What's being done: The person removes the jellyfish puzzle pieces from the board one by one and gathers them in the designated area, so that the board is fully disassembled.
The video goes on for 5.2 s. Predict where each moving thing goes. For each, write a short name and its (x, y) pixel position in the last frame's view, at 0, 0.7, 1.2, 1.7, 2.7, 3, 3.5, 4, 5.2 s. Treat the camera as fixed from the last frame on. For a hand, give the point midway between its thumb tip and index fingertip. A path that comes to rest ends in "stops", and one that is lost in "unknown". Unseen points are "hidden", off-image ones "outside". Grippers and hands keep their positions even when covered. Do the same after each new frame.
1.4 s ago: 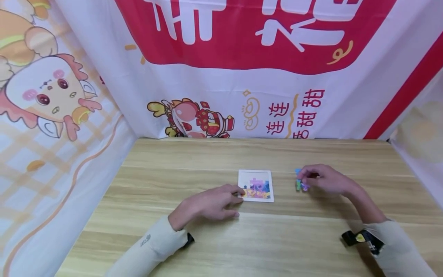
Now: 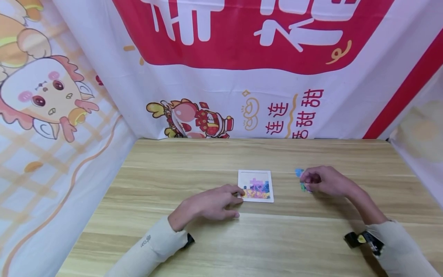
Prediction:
pink and purple puzzle piece: (257, 185) (257, 185) (257, 185) (257, 185) (256, 185) (257, 184) (256, 184) (259, 183) (288, 182)
right hand: (298, 185) (292, 180) (276, 179) (264, 179) (252, 184) (252, 183) (252, 179) (255, 179) (284, 177)

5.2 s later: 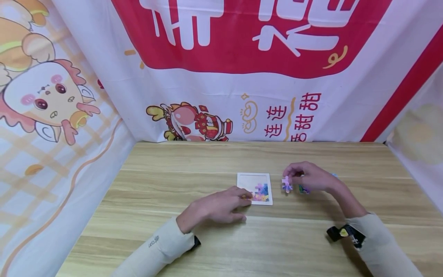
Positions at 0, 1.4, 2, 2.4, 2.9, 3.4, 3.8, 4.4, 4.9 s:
pink and purple puzzle piece: (287, 184) (315, 184) (321, 186) stops
right hand: (282, 179) (310, 179) (314, 181) (314, 181) (314, 182) (314, 182) (305, 181) (286, 179) (273, 181)

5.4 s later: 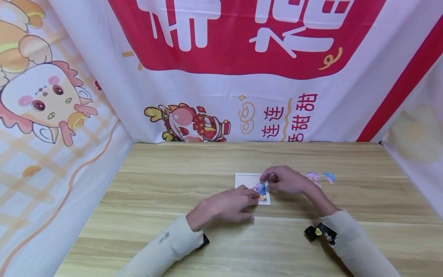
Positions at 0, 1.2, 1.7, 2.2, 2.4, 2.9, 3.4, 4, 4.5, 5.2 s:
pink and blue puzzle piece: (260, 188) (259, 188) (263, 185) (278, 186) (283, 186) (294, 184) (306, 183) (319, 185) (328, 187) (332, 188)
right hand: (260, 185) (256, 184) (261, 182) (274, 182) (280, 181) (290, 179) (302, 179) (313, 181) (322, 181) (326, 185)

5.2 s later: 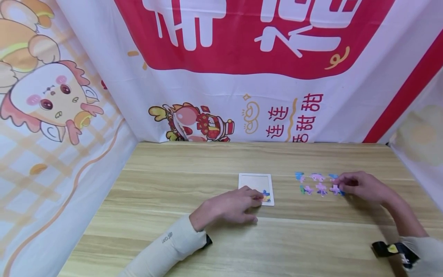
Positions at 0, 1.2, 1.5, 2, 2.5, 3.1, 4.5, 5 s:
yellow and orange puzzle piece: hidden hidden hidden (247, 197) (247, 197) (247, 198) (250, 198) (266, 197)
right hand: (331, 186) (319, 184) (303, 183) (275, 187) (252, 193) (245, 199) (248, 193) (263, 191)

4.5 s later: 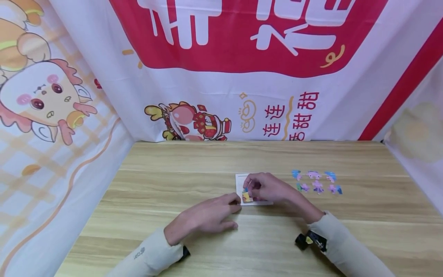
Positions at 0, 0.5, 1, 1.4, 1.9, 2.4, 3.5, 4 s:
yellow and orange puzzle piece: (247, 196) (263, 196) (277, 193) (286, 196) (298, 196) (305, 197) (308, 202) (309, 206)
right hand: (245, 191) (260, 190) (273, 187) (282, 189) (292, 191) (300, 191) (301, 198) (285, 194)

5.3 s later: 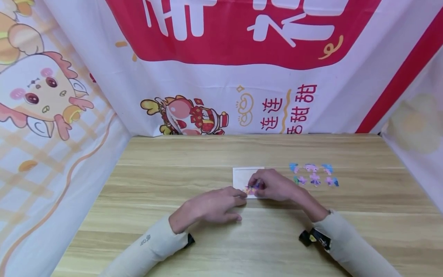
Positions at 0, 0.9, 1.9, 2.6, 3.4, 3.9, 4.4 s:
pink and orange puzzle piece: (251, 191) (250, 191) (259, 192) (279, 191) (301, 191) (313, 192) (320, 194)
right hand: (249, 190) (249, 189) (259, 188) (276, 187) (297, 186) (309, 187) (318, 189)

